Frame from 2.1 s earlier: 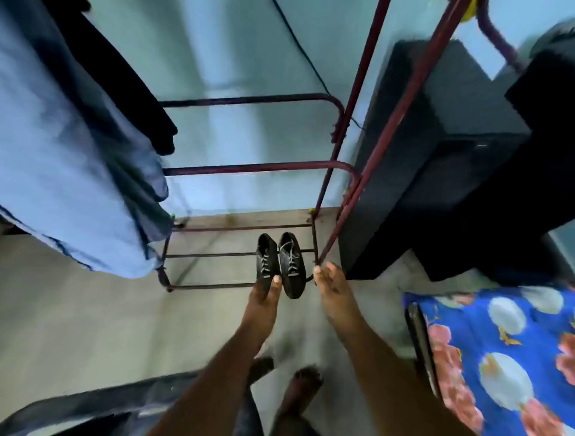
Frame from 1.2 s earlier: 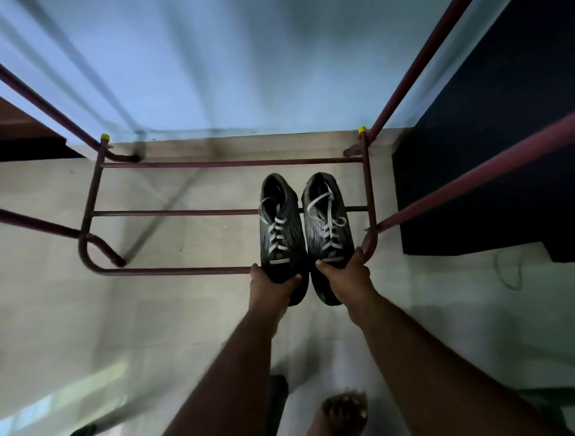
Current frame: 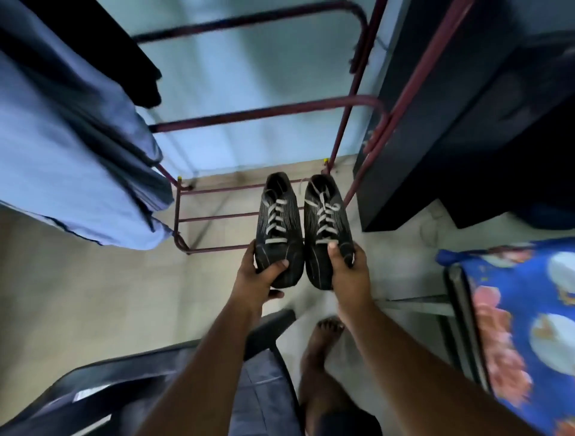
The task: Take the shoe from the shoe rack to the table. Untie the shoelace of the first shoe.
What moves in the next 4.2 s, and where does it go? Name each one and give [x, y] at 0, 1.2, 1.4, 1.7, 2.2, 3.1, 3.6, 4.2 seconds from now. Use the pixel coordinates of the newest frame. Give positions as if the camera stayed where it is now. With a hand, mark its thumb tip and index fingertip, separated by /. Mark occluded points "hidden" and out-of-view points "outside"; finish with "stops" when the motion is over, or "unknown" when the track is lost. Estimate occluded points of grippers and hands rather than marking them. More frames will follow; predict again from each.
black shoe with white stripes: [279, 230] outside outside outside outside outside outside outside
black shoe with white stripes: [327, 231] outside outside outside outside outside outside outside
white shoelace: [325, 218] outside outside outside outside outside outside outside
left hand: [288, 265]/[271, 243] outside outside outside outside outside outside outside
right hand: [331, 244]/[341, 240] outside outside outside outside outside outside outside

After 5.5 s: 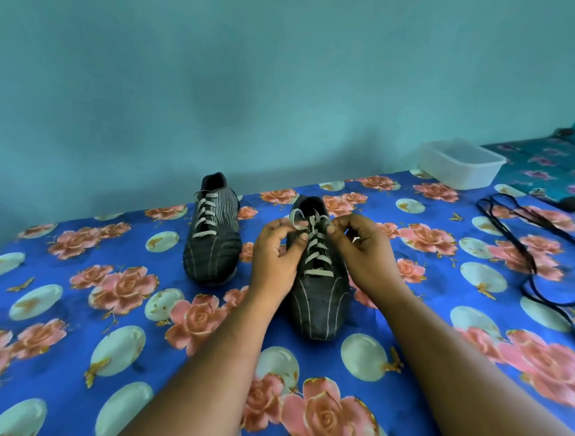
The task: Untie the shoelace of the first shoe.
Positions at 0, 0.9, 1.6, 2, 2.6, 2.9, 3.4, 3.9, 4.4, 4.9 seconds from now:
white shoelace: [315, 239] [317, 239] [320, 247] [322, 247] [320, 248] [322, 247] stops
left hand: [302, 236]/[304, 228] [250, 224]/[245, 222] [313, 245]/[298, 220] [314, 244]/[299, 220] [313, 243]/[300, 213] [310, 244]/[310, 223] [309, 243]/[309, 222] [311, 246]/[317, 225] stops
right hand: [330, 226]/[330, 232] [401, 215]/[420, 211] [323, 236]/[323, 230] [328, 234]/[326, 247] [323, 240]/[328, 242] [325, 235]/[325, 239] [335, 223]/[338, 242] [353, 213]/[347, 236] [366, 218]/[368, 232] [330, 232]/[335, 242]

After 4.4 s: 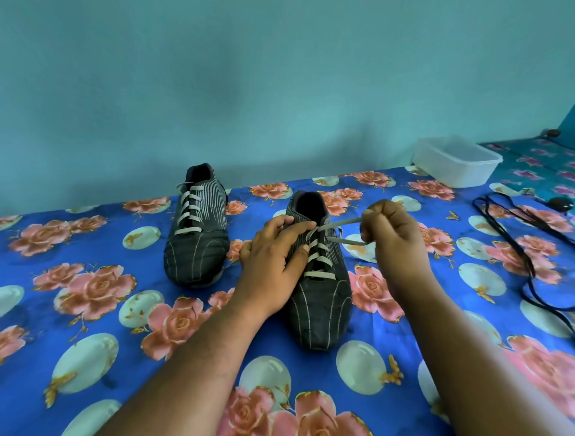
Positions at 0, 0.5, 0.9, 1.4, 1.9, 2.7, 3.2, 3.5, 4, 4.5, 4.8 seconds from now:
left hand: [305, 245]/[311, 221] [305, 245]/[311, 222] [306, 245]/[311, 222] [304, 245]/[310, 222] [305, 245]/[299, 219] [306, 247]/[295, 215] [312, 238]/[314, 223] [314, 231]/[310, 230] [318, 226]/[311, 223] [301, 228]/[297, 234] [285, 227]/[285, 237]
right hand: [365, 216]/[367, 231] [326, 231]/[331, 241] [315, 242]/[325, 245] [364, 220]/[364, 225] [336, 223]/[338, 238] [371, 207]/[369, 214] [356, 232]/[353, 209] [337, 238]/[322, 213] [336, 239]/[324, 208] [335, 238]/[323, 212] [335, 238]/[322, 213]

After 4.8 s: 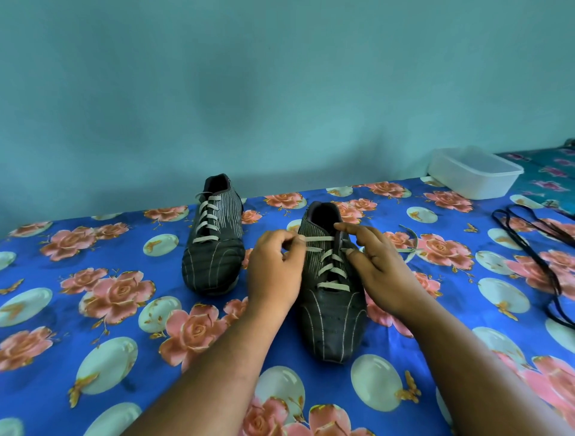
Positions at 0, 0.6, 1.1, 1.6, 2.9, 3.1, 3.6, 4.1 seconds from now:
white shoelace: [329, 256] [329, 256] [328, 258] [331, 259] [330, 259] [329, 259] [329, 260] [316, 254]
left hand: [300, 237]/[299, 247] [305, 241]/[307, 228] [305, 239]/[301, 235] [320, 237]/[312, 251] [311, 231]/[305, 223] [315, 244]/[313, 242] [306, 232]/[299, 219] [287, 234]/[287, 249]

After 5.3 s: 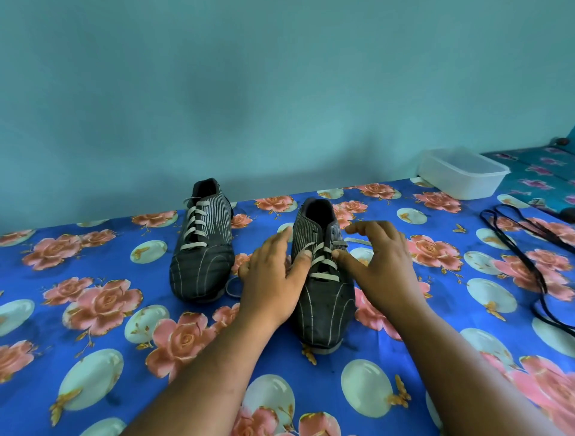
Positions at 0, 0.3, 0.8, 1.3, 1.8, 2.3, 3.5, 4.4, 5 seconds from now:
left hand: [307, 250]/[293, 226] [315, 261]/[302, 230] [312, 261]/[303, 232] [315, 260]/[302, 233] [311, 261]/[302, 233] stops
right hand: [335, 250]/[345, 231] [328, 251]/[332, 248] [333, 250]/[331, 260] [326, 251]/[325, 252] [323, 251]/[328, 254] [326, 248]/[327, 249] [340, 250]/[332, 241] [318, 261]/[328, 259] [359, 238]/[358, 232]

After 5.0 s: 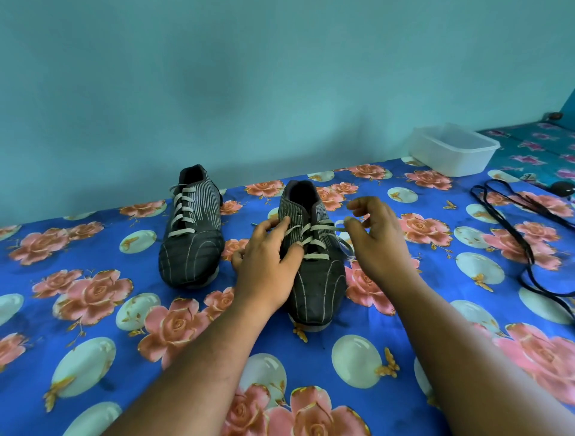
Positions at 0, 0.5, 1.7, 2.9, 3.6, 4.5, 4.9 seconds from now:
white shoelace: [317, 237] [316, 235] [314, 235] [310, 238] [319, 241] [303, 242] [305, 242]
left hand: [299, 242]/[289, 217] [297, 243]/[295, 214] [296, 243]/[293, 215] [298, 243]/[292, 216] [303, 245]/[298, 216] [291, 227]/[293, 232] [301, 222]/[295, 225]
right hand: [347, 217]/[347, 211] [353, 200]/[352, 209] [330, 215]/[329, 224] [312, 228]/[322, 229] [350, 229]/[352, 215] [310, 239]/[311, 205] [308, 240]/[312, 204]

